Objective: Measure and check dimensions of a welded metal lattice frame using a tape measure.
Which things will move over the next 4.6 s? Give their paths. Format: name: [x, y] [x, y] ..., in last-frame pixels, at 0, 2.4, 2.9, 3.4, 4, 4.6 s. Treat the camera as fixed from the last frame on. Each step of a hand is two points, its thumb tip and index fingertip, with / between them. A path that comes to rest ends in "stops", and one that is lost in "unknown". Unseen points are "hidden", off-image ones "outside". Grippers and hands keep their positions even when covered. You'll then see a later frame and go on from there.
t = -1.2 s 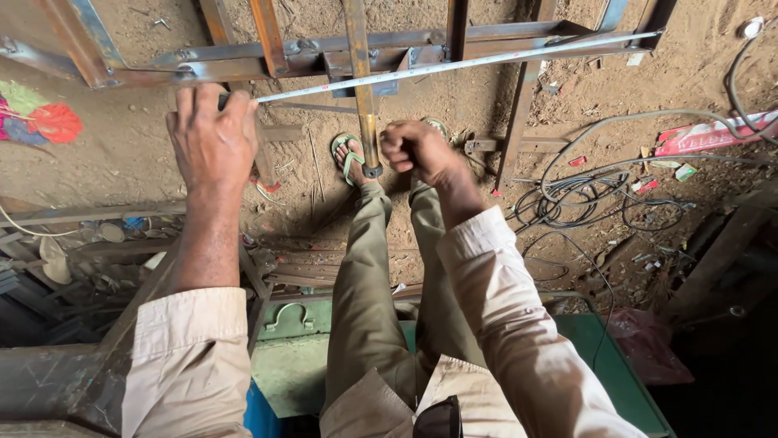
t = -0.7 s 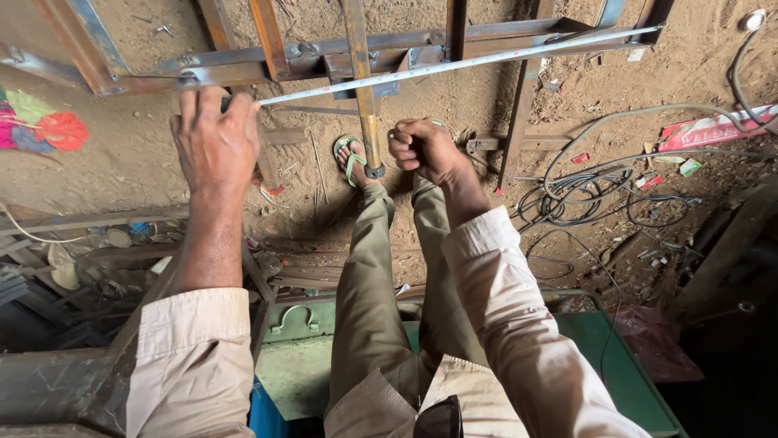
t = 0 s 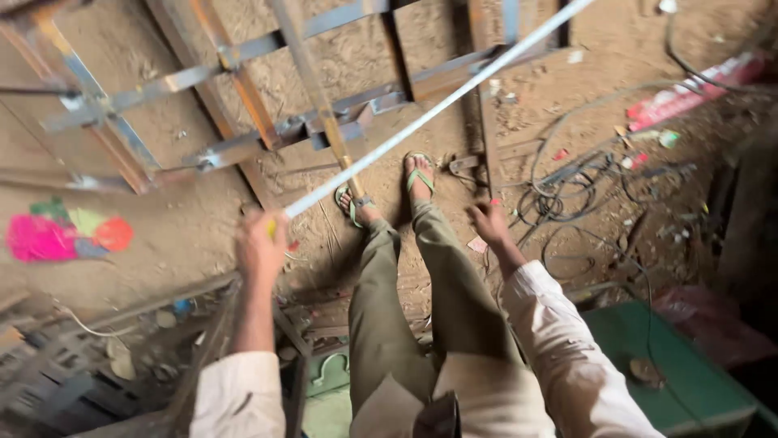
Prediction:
right hand: [469, 209]/[468, 211] outside unknown

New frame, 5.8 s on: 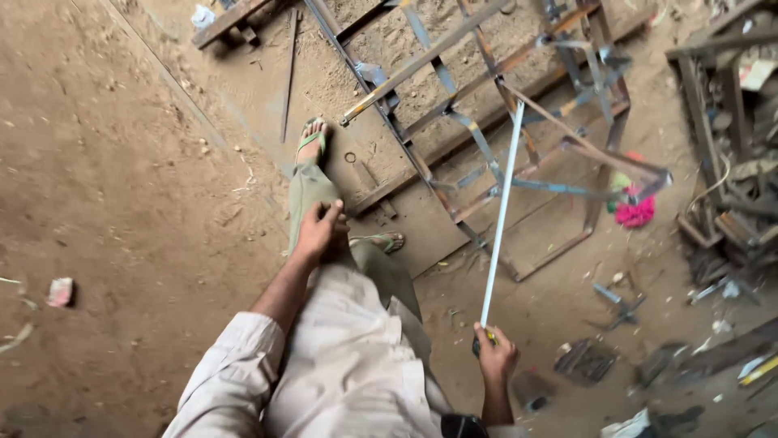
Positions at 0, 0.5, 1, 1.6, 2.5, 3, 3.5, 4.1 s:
yellow and black tape measure: [486, 338] [453, 304] [442, 268] [448, 276] [422, 167] [518, 277] [504, 280] [499, 267]
left hand: [338, 199]/[337, 206] [328, 129]/[339, 144] [345, 122]/[352, 132] [344, 120]/[350, 129] [366, 104]/[361, 127] [346, 36]/[348, 65] [348, 44]/[343, 63] [345, 47]/[340, 65]
right hand: [475, 323]/[484, 322] [442, 296]/[448, 298] [429, 261]/[436, 263] [436, 270]/[443, 272] [412, 168]/[421, 163] [503, 271]/[510, 268] [491, 280]/[496, 273] [487, 264]/[492, 261]

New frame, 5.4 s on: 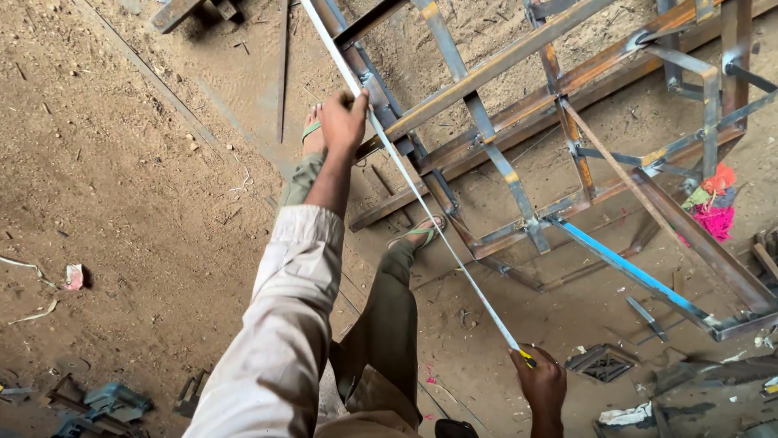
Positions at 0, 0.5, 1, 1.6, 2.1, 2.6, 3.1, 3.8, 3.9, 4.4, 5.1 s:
yellow and black tape measure: [526, 358] [515, 361] [508, 350] [483, 315] [482, 310] stops
left hand: [366, 90]/[359, 102] [354, 71]/[347, 81] [332, 62]/[343, 79] [349, 81]/[352, 98] [350, 73]/[346, 87] [385, 155]/[365, 139] [375, 144]/[368, 141] stops
right hand: [511, 350]/[519, 346] [502, 355]/[509, 350] [494, 342]/[501, 338] [469, 307]/[477, 305] [467, 303]/[475, 301] stops

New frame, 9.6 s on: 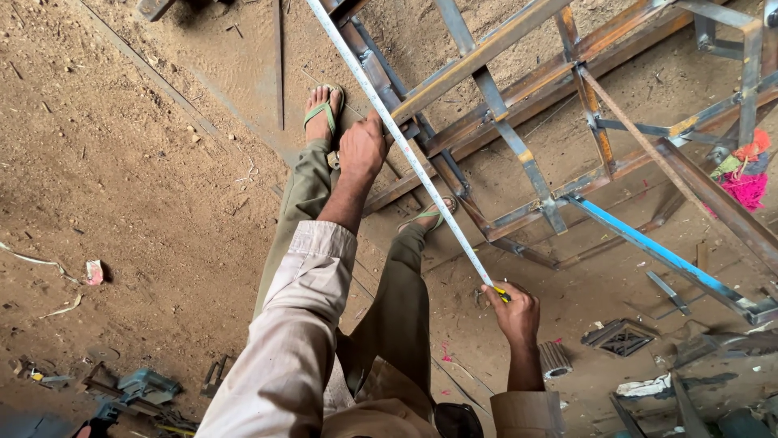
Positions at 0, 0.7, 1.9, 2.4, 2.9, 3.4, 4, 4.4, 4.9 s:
yellow and black tape measure: [500, 293] [500, 294] [503, 301] [501, 300] [501, 301] [499, 298] [500, 297] [500, 297] [480, 328]
left hand: [374, 129]/[371, 125] [378, 130]/[373, 124] [340, 41]/[346, 63] [340, 44]/[345, 65] [339, 44]/[343, 65] [340, 43]/[342, 64] [369, 150]/[360, 127] [379, 146]/[366, 121] [426, 217]/[427, 215]
right hand: [485, 287]/[492, 282] [484, 286]/[493, 282] [487, 293]/[495, 290] [484, 292]/[493, 288] [484, 293]/[493, 288] [482, 291]/[491, 287] [484, 290]/[493, 287] [484, 289]/[492, 285] [465, 319]/[475, 314]

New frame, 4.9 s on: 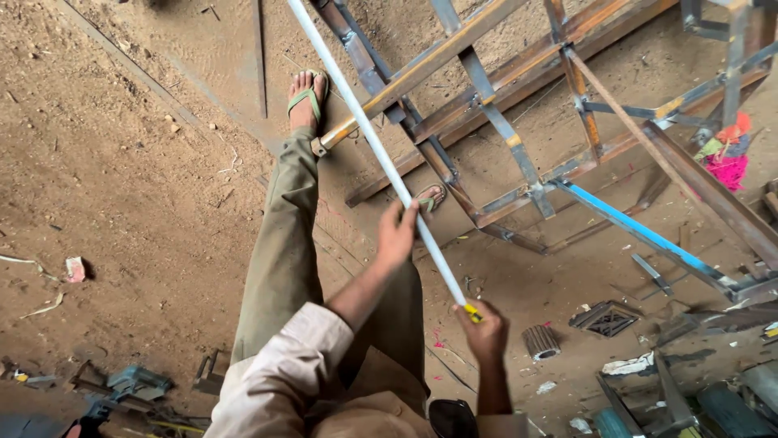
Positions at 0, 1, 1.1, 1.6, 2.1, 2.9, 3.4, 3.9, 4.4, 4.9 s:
yellow and black tape measure: [472, 313] [412, 279] [394, 264] [216, 244] [213, 209] [215, 195] stops
left hand: [416, 202]/[417, 200] [420, 288]/[409, 258] [405, 281]/[397, 249] [233, 240]/[231, 234] [218, 199]/[219, 198] [222, 187]/[223, 186] stops
right hand: [457, 304]/[466, 299] [421, 266]/[420, 263] [412, 258]/[414, 254] [308, 192]/[308, 190] [352, 204]/[354, 201] [394, 192]/[394, 189] [418, 82]/[424, 76] [406, 82]/[405, 75] [406, 81]/[408, 75] [411, 80]/[418, 73]

